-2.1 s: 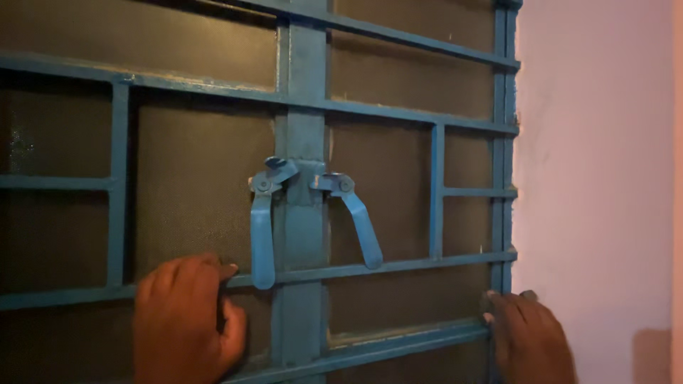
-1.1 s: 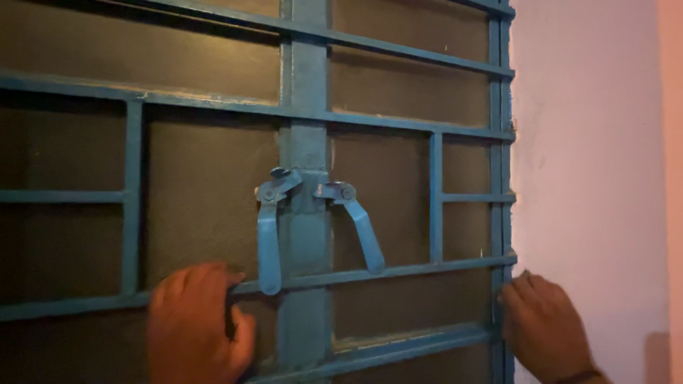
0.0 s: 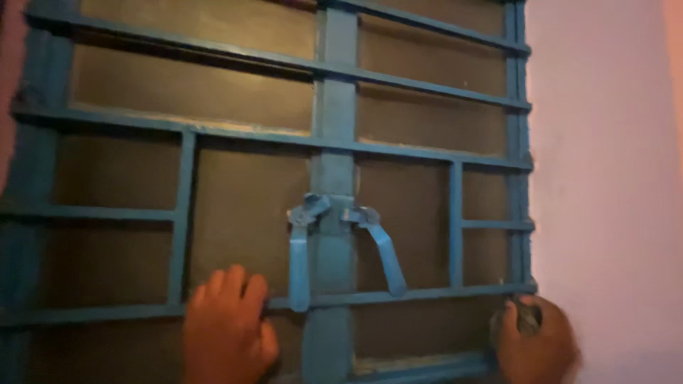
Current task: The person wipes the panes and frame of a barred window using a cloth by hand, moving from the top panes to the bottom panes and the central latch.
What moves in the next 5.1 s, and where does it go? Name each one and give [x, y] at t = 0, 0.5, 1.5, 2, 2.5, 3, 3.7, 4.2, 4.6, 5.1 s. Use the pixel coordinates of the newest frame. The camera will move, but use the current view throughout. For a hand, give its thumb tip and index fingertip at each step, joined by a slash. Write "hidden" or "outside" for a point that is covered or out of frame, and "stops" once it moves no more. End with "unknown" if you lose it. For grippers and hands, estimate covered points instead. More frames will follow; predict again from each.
grey-green crumpled cloth: [516, 319] [428, 332] [501, 348] [375, 367] outside [384, 378] [388, 382] [523, 357] [505, 364] [482, 373]
left hand: [261, 322]/[258, 295] [254, 319]/[258, 296] [248, 345]/[263, 294] [246, 345]/[263, 296] [250, 345]/[262, 297] [248, 347]/[260, 293] [255, 346]/[264, 294] [256, 340]/[260, 296] [265, 345]/[260, 296] [271, 358]/[255, 297]
right hand: [509, 309]/[525, 305] [421, 345]/[427, 324] [487, 350]/[506, 337] [363, 374]/[373, 341] [353, 383]/[361, 360] outside/[383, 357] outside/[386, 355] [518, 381]/[522, 353] outside/[369, 369] outside/[476, 364]

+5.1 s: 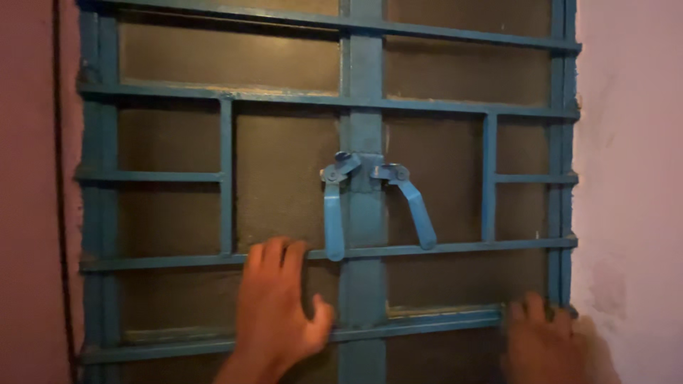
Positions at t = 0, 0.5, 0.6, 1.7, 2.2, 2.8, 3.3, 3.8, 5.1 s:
grey-green crumpled cloth: [521, 320] [383, 320] [368, 286] [361, 277] [357, 281] [368, 270] [406, 282] [411, 277] [349, 339]
left hand: [320, 297]/[302, 245] [306, 305]/[302, 282] [305, 302]/[299, 287] [321, 262]/[293, 278] [315, 260]/[289, 278] [306, 259]/[289, 276] [308, 262]/[291, 271] [309, 260]/[295, 270] [311, 259]/[289, 275]
right hand: [512, 356]/[515, 312] [369, 329]/[380, 287] [361, 309]/[367, 265] [364, 306]/[346, 277] [354, 306]/[340, 282] [373, 309]/[346, 282] [395, 291]/[398, 264] [403, 296]/[397, 264] [343, 355]/[345, 322]

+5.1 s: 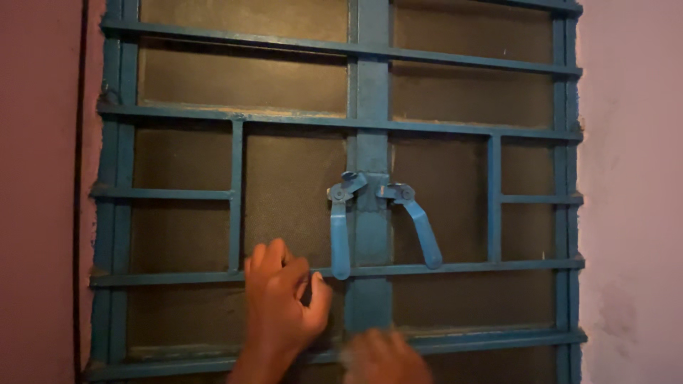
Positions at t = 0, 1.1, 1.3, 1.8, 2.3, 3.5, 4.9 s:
grey-green crumpled cloth: [357, 357] [357, 357] [362, 356] [373, 354] [311, 325] [332, 307] [161, 360]
left hand: [321, 277]/[300, 293] [323, 279]/[299, 297] [320, 285]/[295, 302] [263, 319]/[257, 334] [321, 338]/[316, 303] [364, 332]/[352, 312] [176, 354]/[167, 330]
right hand: [351, 375]/[354, 340] [358, 368]/[350, 335] [308, 363]/[303, 334] [369, 369]/[353, 340] [315, 331]/[313, 293] [408, 201]/[426, 228] [401, 214]/[407, 232]

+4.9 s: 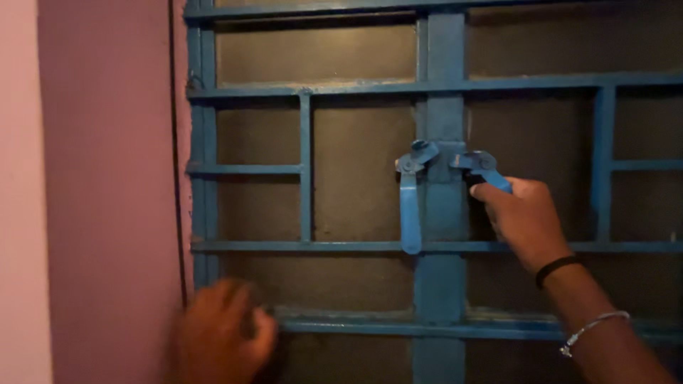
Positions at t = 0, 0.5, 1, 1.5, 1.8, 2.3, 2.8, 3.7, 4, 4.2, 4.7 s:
grey-green crumpled cloth: [245, 317] [356, 328] [303, 324] [247, 320] [395, 335] [312, 289] [215, 237] [193, 175] [199, 159] [193, 167] [187, 173]
left hand: [258, 313]/[250, 291] [361, 317]/[357, 309] [347, 322]/[340, 318] [257, 310]/[247, 307] [401, 332]/[395, 322] [346, 327]/[337, 322] [225, 245]/[213, 236] [231, 202]/[217, 189] [226, 188]/[216, 176] [223, 194]/[216, 181] [224, 196]/[217, 177]

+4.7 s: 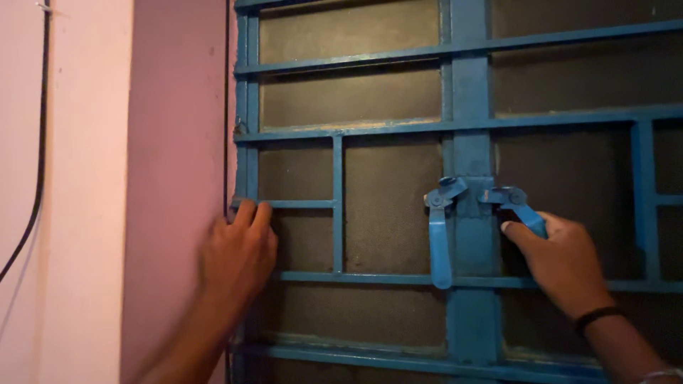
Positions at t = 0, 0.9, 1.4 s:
left hand: [267, 231]/[262, 213] [263, 314]/[257, 304] [267, 319]/[263, 295]
right hand: [510, 226]/[515, 247] [509, 222]/[512, 233] [506, 228]/[511, 239]

